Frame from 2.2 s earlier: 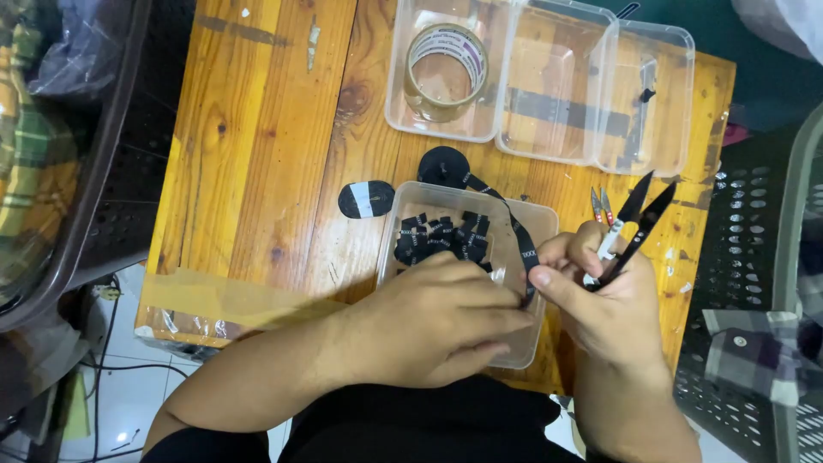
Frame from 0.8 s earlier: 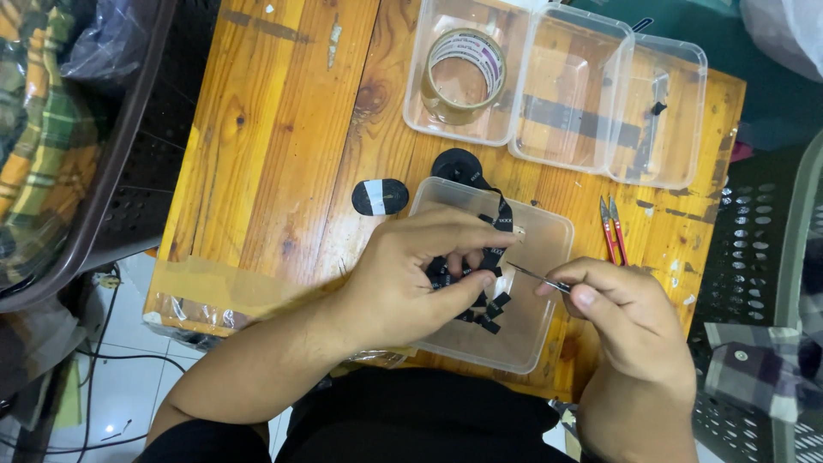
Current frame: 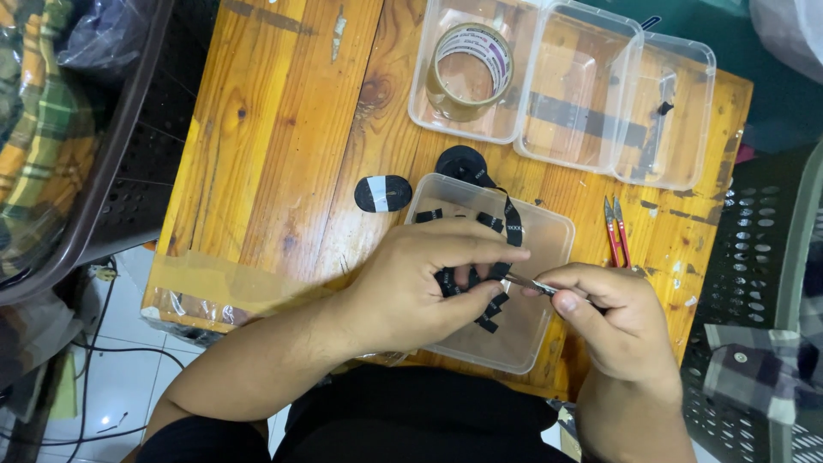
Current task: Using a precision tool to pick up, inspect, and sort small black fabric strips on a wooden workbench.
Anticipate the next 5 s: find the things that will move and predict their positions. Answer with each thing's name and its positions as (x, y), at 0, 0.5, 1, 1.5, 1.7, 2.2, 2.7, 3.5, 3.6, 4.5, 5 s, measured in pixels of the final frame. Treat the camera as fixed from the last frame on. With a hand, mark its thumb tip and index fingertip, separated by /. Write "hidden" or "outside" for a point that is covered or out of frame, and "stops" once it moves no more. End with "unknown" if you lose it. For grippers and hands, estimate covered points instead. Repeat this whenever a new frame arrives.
black and white thread snips: (540, 287) (542, 287) (543, 285) (541, 288) (540, 288) (531, 295) (570, 299) (550, 278) (549, 279) (543, 281) (541, 285)
bunch of cut black labels: (446, 280) (447, 280) (445, 280) (448, 284) (447, 285) (467, 300) (456, 284) (447, 274) (448, 274) (445, 278) (448, 282)
left hand: (504, 281)/(528, 254) (506, 283)/(529, 252) (506, 283)/(529, 252) (512, 290)/(535, 256) (511, 292)/(534, 258) (508, 307)/(546, 260) (504, 282)/(521, 263) (501, 272)/(527, 253) (501, 269)/(525, 252) (504, 276)/(520, 250) (510, 285)/(525, 259)
right hand: (556, 292)/(530, 286) (553, 291)/(531, 289) (551, 292)/(533, 288) (545, 294)/(525, 287) (545, 294)/(526, 287) (535, 301)/(519, 294) (585, 305)/(562, 294) (568, 283)/(540, 290) (565, 285)/(536, 289) (554, 289)/(530, 289) (546, 290)/(527, 286)

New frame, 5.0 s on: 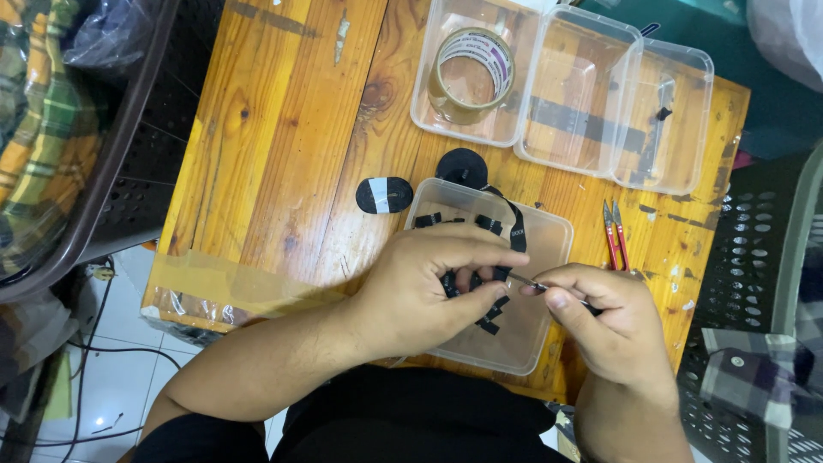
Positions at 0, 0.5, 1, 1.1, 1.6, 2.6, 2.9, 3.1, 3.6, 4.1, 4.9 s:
black and white thread snips: (541, 287) (562, 302) (507, 441) (509, 443) (520, 458) (642, 251) (633, 261) (637, 250) (577, 264) (554, 280) (544, 283)
black printed label ribbon: (517, 233) (515, 234) (515, 226) (516, 226) (525, 235) (541, 240) (531, 241) (529, 245) (503, 226) (506, 225) (514, 231)
bunch of cut black labels: (450, 283) (446, 288) (463, 272) (466, 272) (468, 277) (487, 297) (469, 296) (469, 299) (449, 276) (450, 277) (453, 284)
left hand: (512, 286)/(527, 261) (483, 274)/(523, 263) (503, 265)/(514, 255) (503, 266)/(518, 253) (512, 265)/(527, 263) (541, 316)/(541, 262) (519, 294)/(534, 271) (520, 302)/(540, 295) (501, 276)/(518, 254) (500, 277)/(523, 254) (501, 286)/(528, 261)
right hand: (547, 292)/(528, 288) (576, 307)/(554, 306) (527, 460)/(492, 435) (493, 453)/outside outside/(499, 458) (539, 273)/(593, 289) (529, 270)/(584, 293) (543, 268)/(589, 288) (591, 282)/(562, 267) (561, 288)/(548, 274) (549, 288)/(538, 277)

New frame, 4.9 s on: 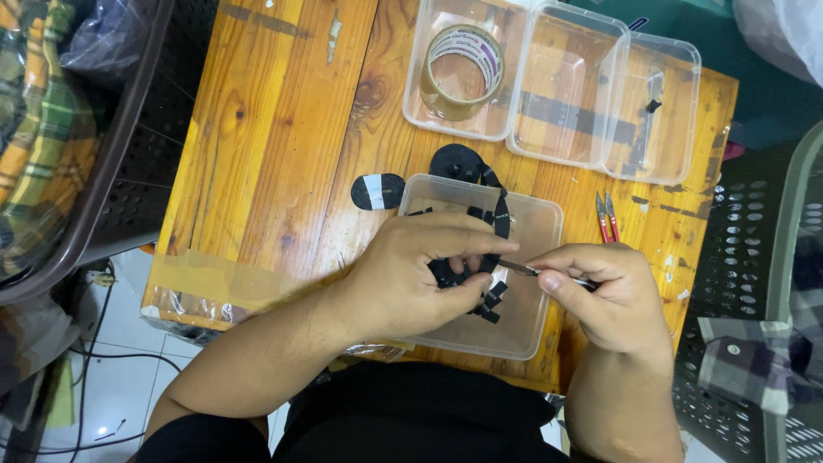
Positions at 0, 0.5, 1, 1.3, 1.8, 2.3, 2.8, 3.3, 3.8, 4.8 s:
black and white thread snips: (535, 273) (529, 272) (527, 273) (528, 271) (548, 281) (599, 235) (607, 234) (700, 238) (678, 246) (548, 266)
black printed label ribbon: (502, 220) (504, 225) (507, 225) (502, 222) (500, 220) (498, 237) (521, 241) (576, 216) (562, 224) (493, 211)
bunch of cut black labels: (444, 273) (446, 278) (447, 278) (447, 278) (446, 276) (456, 300) (460, 304) (463, 308) (465, 290) (433, 262)
left hand: (491, 274)/(515, 248) (496, 281)/(521, 253) (498, 285)/(524, 254) (491, 277)/(519, 249) (487, 267)/(515, 244) (491, 285)/(505, 283) (497, 302)/(509, 311) (506, 328)/(525, 320) (510, 298)/(498, 285) (485, 255)/(503, 230)
right hand: (540, 277)/(529, 267) (533, 278)/(523, 270) (529, 281)/(519, 273) (534, 278)/(524, 271) (555, 287)/(541, 278) (627, 239)/(590, 262) (529, 260)/(576, 272) (608, 252)/(644, 265) (568, 252)/(615, 270) (565, 274)/(538, 274)

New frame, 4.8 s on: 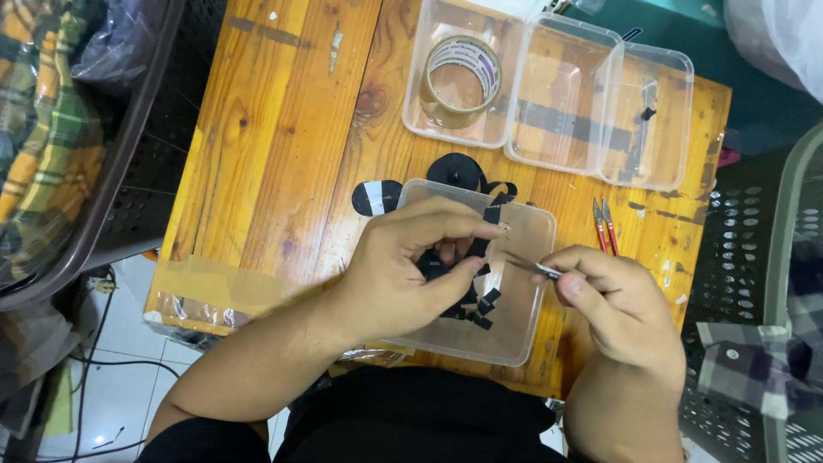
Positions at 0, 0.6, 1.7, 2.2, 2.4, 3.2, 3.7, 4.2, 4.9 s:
black and white thread snips: (545, 270) (530, 273) (527, 275) (559, 275) (569, 256) (621, 243) (592, 247) (581, 252) (560, 260)
black printed label ribbon: (491, 216) (497, 218) (502, 223) (504, 223) (506, 228) (550, 232) (535, 234) (532, 239) (501, 230)
bunch of cut black labels: (432, 266) (435, 272) (438, 275) (434, 281) (446, 281) (468, 298) (468, 297) (469, 296) (445, 276)
left hand: (483, 259)/(501, 234) (486, 267)/(504, 241) (494, 274)/(509, 247) (467, 273)/(508, 248) (492, 275)/(506, 256) (511, 311)/(494, 300) (500, 281)/(516, 282) (505, 289)/(503, 295) (487, 277)/(508, 267)
right hand: (563, 278)/(536, 279) (542, 281)/(524, 272) (533, 283)/(519, 274) (572, 283)/(552, 273) (591, 267)/(558, 263) (553, 257)/(594, 275) (532, 254)/(575, 276) (520, 257)/(565, 274) (585, 264)/(573, 305)

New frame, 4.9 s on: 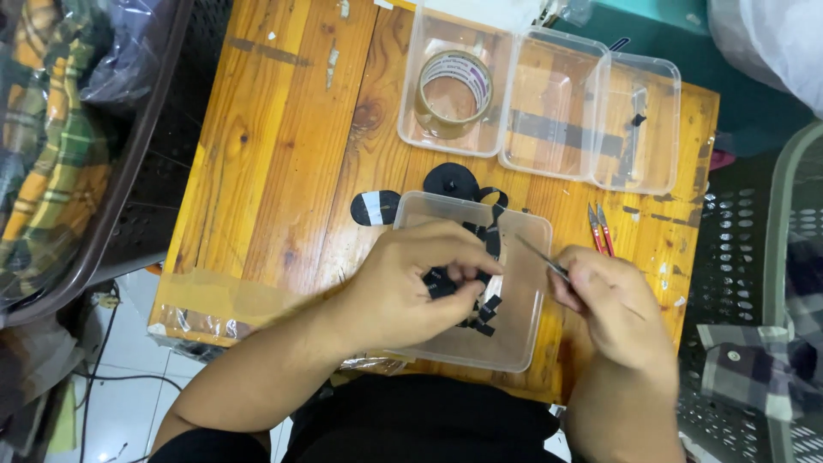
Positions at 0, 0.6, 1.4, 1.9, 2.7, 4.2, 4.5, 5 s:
black and white thread snips: (553, 265) (529, 283) stops
left hand: (481, 283)/(500, 272) (488, 282)/(497, 255) (492, 278)/(496, 250) (492, 281)/(499, 254) (490, 281)/(497, 253) (489, 283)/(499, 248) (486, 283)/(500, 244) (485, 279)/(497, 240)
right hand: (576, 268)/(567, 309) (549, 289)/(518, 294) (541, 287)/(517, 291) (538, 286)/(514, 288) (539, 288)/(514, 292) (528, 285)/(505, 289) (531, 286)/(507, 290) (537, 283)/(511, 290)

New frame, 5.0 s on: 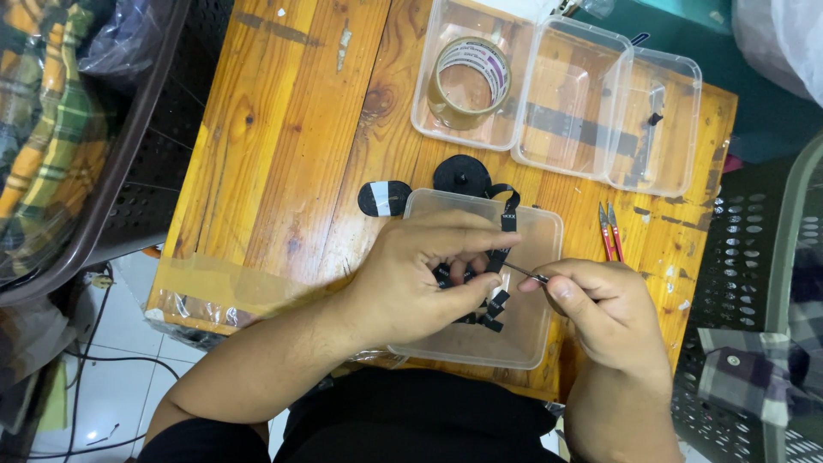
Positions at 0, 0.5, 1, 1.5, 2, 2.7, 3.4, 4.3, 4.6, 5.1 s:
black and white thread snips: (539, 278) (541, 277) (543, 274) (539, 276) (540, 276) (537, 275) (538, 275) (535, 277) (534, 278) (572, 266)
bunch of cut black labels: (442, 274) (443, 273) (438, 271) (442, 271) (442, 272) (446, 272) (445, 273) (447, 278) (447, 278) (460, 281)
right hand: (552, 283)/(524, 288) (553, 283)/(528, 286) (564, 282)/(532, 284) (553, 282)/(527, 282) (553, 279)/(525, 282) (547, 281)/(523, 283) (551, 280)/(524, 283) (546, 283)/(523, 281) (548, 283)/(523, 286) (594, 276)/(556, 273)

